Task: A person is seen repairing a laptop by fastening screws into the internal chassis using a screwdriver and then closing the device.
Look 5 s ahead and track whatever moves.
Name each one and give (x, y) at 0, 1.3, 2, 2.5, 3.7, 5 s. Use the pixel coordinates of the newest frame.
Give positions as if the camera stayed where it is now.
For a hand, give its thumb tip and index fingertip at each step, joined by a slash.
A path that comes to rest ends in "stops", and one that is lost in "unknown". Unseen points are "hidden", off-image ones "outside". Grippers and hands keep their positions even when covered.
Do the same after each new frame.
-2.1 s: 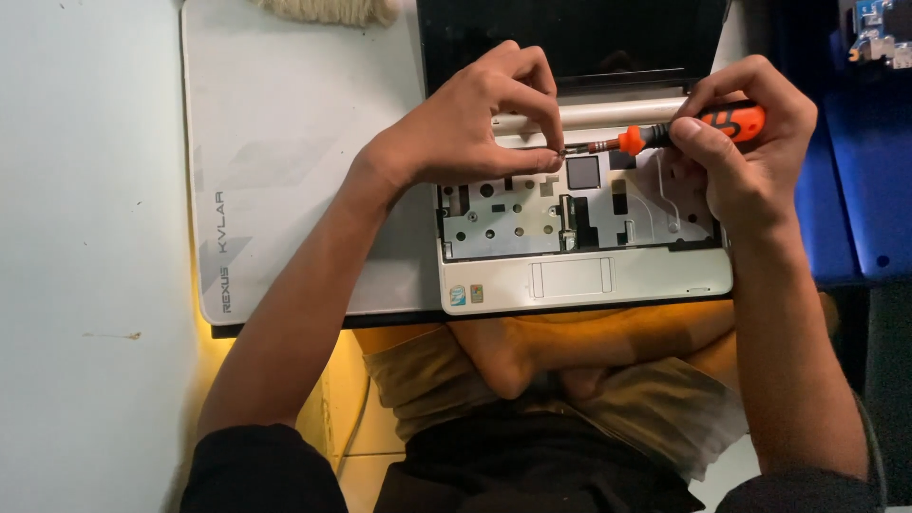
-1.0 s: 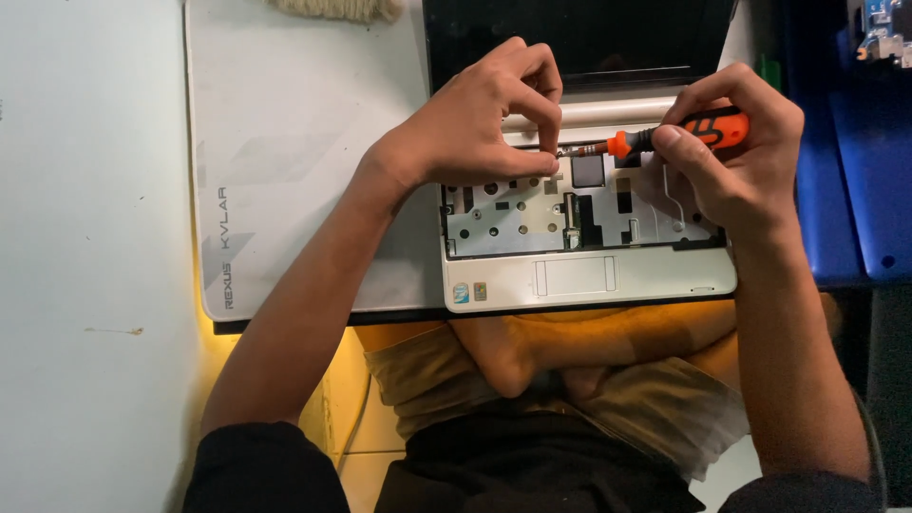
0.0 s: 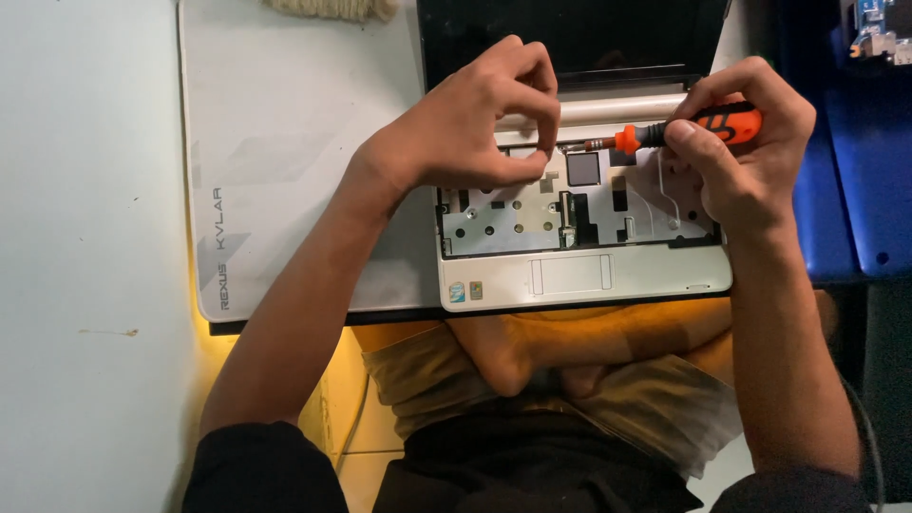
orange and black screwdriver: (665, 134) (673, 117) (674, 120) (837, 214) (830, 200) (726, 165)
left hand: (541, 161)/(532, 161) (571, 129)/(568, 123) (570, 141)/(574, 127) (662, 246)/(698, 162) (675, 238)/(728, 102) (633, 75)/(668, 125)
right hand: (676, 127)/(696, 105) (684, 114)/(712, 90) (675, 143)/(709, 99) (829, 220)/(872, 184) (826, 208)/(865, 160) (726, 186)/(739, 134)

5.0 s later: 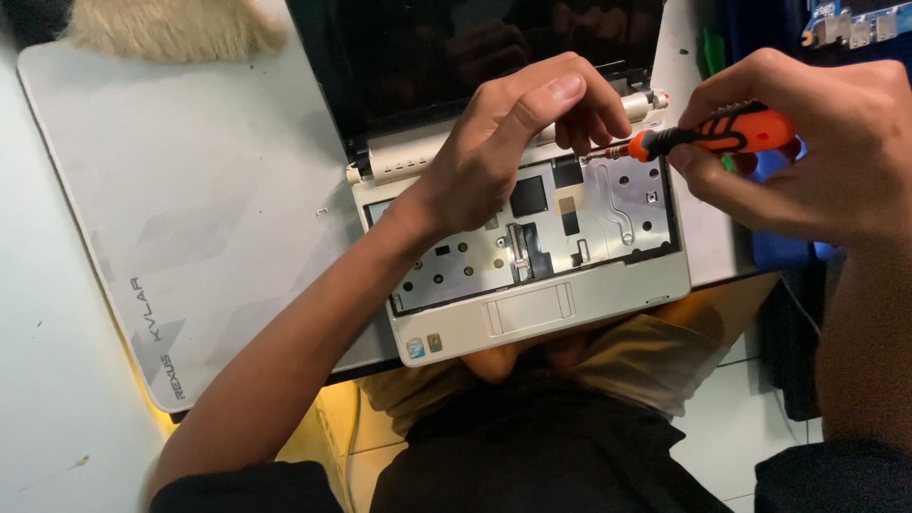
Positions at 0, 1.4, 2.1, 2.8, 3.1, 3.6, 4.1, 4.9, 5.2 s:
orange and black screwdriver: (691, 138) (733, 146) (742, 169) (756, 164) (767, 191) (745, 188) (733, 187) (722, 196) (697, 180)
left hand: (563, 91)/(615, 135) (601, 147)/(611, 135) (610, 176)/(614, 179) (624, 184)/(621, 185) (613, 193)/(637, 177) (605, 194)/(624, 186) (608, 195)/(624, 188) (624, 197)/(640, 190) (680, 176)/(705, 174)
right hand: (691, 161)/(705, 101) (723, 166)/(769, 106) (721, 183)/(755, 127) (741, 176)/(780, 118) (752, 207)/(784, 144) (738, 202)/(761, 154) (727, 200)/(749, 156) (706, 167)/(794, 173) (704, 166)/(763, 176)

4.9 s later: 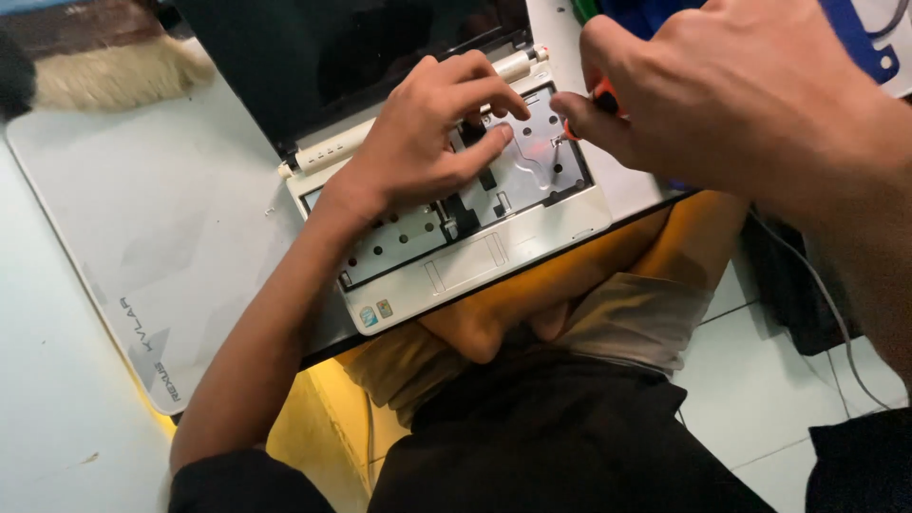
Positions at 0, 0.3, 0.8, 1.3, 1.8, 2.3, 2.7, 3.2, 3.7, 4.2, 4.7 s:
orange and black screwdriver: (593, 108) (562, 97) (577, 76) (579, 112) (603, 95) (594, 77) (605, 73) (598, 81) (602, 99) (603, 68) (600, 100)
left hand: (505, 129)/(518, 120) (540, 94)/(565, 89) (577, 144)/(580, 109) (583, 140)/(588, 116) (581, 127)/(589, 104) (569, 109)/(587, 105) (571, 106)/(588, 104) (576, 134)/(588, 101) (571, 134)/(571, 124) (572, 109)/(580, 115) (587, 139)/(594, 99)
right hand: (569, 85)/(644, 70) (561, 82)/(616, 78) (560, 72)/(626, 59) (566, 58)/(627, 66) (571, 70)/(650, 85) (575, 91)/(625, 56) (582, 82)/(633, 43) (568, 95)/(682, 71) (562, 115)/(649, 80) (610, 85)/(660, 14) (588, 80)/(657, 70)

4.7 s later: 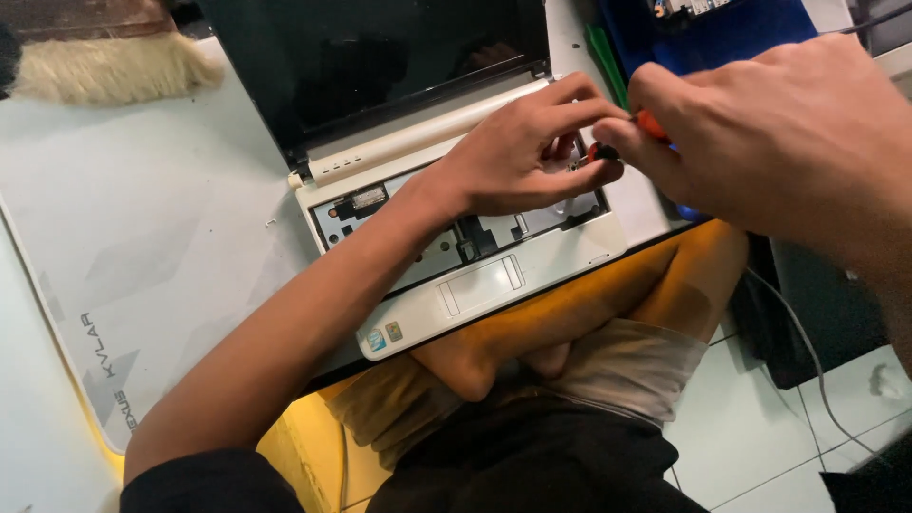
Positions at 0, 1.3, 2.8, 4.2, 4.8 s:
orange and black screwdriver: (627, 138) (628, 127) (610, 134) (616, 138) (512, 139)
left hand: (616, 175)/(622, 137) (589, 174)/(621, 138) (555, 138)/(611, 119) (465, 81)/(486, 97) (408, 174)/(396, 167)
right hand: (617, 118)/(682, 112) (606, 125)/(671, 101) (599, 112)/(665, 107) (618, 144)/(649, 116) (504, 154)/(517, 129)

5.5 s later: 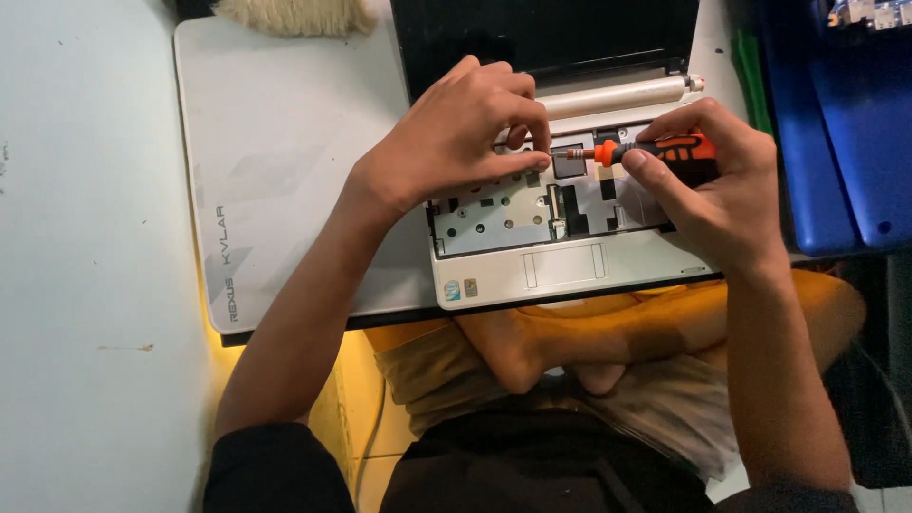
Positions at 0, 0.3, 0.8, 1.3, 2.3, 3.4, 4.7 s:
orange and black screwdriver: (638, 150) (634, 150) (639, 154) (634, 156) (626, 155) (633, 144) (634, 131)
left hand: (544, 158)/(532, 151) (539, 152)/(526, 146) (538, 150)/(530, 144) (531, 140)/(521, 142) (563, 122)/(532, 112) (538, 136)/(525, 136) (481, 137)/(476, 100)
right hand: (628, 159)/(648, 138) (617, 170)/(637, 143) (623, 163)/(646, 139) (624, 167)/(636, 142) (604, 171)/(629, 141) (617, 155)/(653, 125) (632, 150)/(661, 119)

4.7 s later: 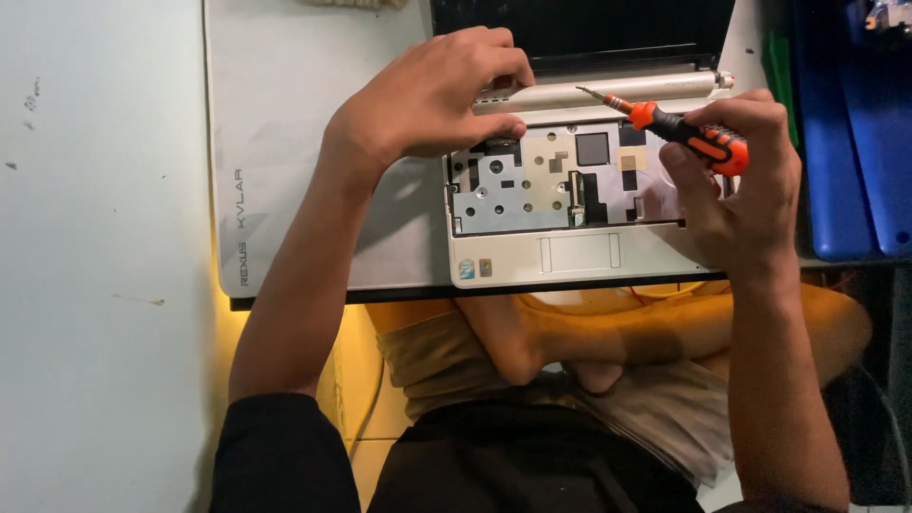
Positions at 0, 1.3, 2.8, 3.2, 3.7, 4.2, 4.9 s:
orange and black screwdriver: (673, 128) (689, 146) (608, 153) (608, 134) (610, 134) (603, 138) (591, 133)
left hand: (515, 125)/(513, 87) (553, 168)/(555, 143) (555, 169)/(561, 159) (554, 185)/(562, 163) (552, 154)/(561, 153) (581, 187)/(586, 141) (574, 165)/(592, 140)
right hand: (668, 149)/(703, 118) (686, 153)/(713, 117) (598, 167)/(609, 127) (569, 141)/(652, 114) (607, 131)/(642, 77) (601, 83)/(668, 109) (563, 112)/(619, 86)

